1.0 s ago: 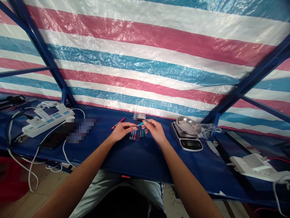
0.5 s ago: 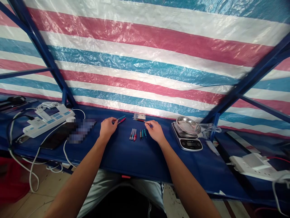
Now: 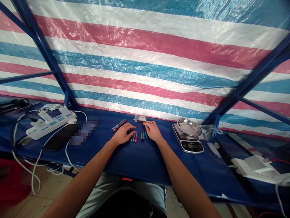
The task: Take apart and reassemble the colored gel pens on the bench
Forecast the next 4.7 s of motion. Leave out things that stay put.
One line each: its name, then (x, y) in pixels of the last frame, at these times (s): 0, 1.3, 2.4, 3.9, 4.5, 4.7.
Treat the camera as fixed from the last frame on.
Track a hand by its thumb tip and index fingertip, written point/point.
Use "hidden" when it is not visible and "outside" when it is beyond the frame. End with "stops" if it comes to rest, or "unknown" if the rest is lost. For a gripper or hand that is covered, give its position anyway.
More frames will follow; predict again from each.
clear pen barrel with gray end: (132, 136) (134, 125) (132, 121) (137, 124) stops
black pen grip section: (141, 136) (141, 136) (142, 137) (148, 124) (148, 126) (147, 126)
left hand: (134, 132)/(137, 128) (134, 126)/(137, 125) (134, 122)/(135, 117) (136, 126)/(141, 125) (139, 130)/(141, 127) (139, 130)/(139, 127)
right hand: (146, 125)/(142, 125) (148, 128)/(145, 127) (141, 145)/(140, 133) (152, 124)/(149, 122) (151, 124)/(150, 124) (149, 126)/(149, 126)

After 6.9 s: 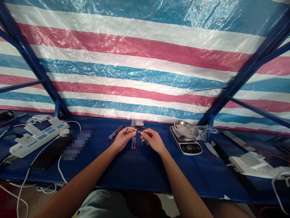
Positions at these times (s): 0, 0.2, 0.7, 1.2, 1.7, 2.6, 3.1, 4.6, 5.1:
clear pen barrel with gray end: (131, 130) (131, 130) (131, 131) (134, 130) (136, 133) (113, 130) stops
clear pen barrel with teal end: (132, 144) (132, 144) (132, 144) (132, 144) (132, 144) (132, 144) (133, 144) (130, 127) (132, 130)
teal pen grip section: (142, 142) (142, 142) (142, 142) (142, 142) (142, 142) (142, 142) (142, 142) (143, 142) (145, 130)
left hand: (135, 133)/(134, 130) (135, 133)/(134, 130) (136, 133)/(135, 130) (135, 133)/(134, 126) (137, 134)/(139, 133) (120, 130)/(120, 128) (135, 140)/(136, 140) (131, 127)/(131, 120) (133, 131)/(137, 128)
right hand: (142, 133)/(142, 134) (141, 136)/(142, 132) (142, 134)/(141, 136) (144, 131)/(143, 132) (146, 130)/(145, 131) (144, 131)/(140, 129) (144, 131)/(141, 129) (141, 152)/(140, 139) (144, 136)/(144, 128)

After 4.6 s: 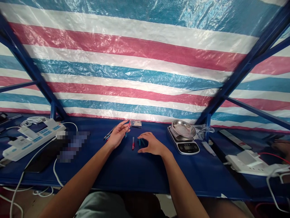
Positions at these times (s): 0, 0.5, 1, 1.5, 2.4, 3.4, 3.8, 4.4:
clear pen barrel with teal end: (126, 128) (129, 130) (130, 132) (132, 134) (130, 136) (130, 129) (131, 130) (133, 135)
teal pen grip section: (140, 142) (141, 130) (141, 131) (142, 131) (138, 135) (140, 131) stops
left hand: (128, 127)/(128, 120) (130, 132)/(135, 128) (131, 133)/(136, 130) (133, 135)/(136, 131) (135, 137)/(137, 133) (131, 131)/(131, 128) (131, 132)/(131, 128) (136, 137)/(135, 136)
right hand: (139, 153)/(137, 139) (141, 137)/(141, 128) (142, 137)/(141, 128) (146, 128)/(144, 130) (141, 135)/(141, 135) (143, 132)/(142, 129) (143, 133)/(142, 132) (142, 134)/(140, 130)

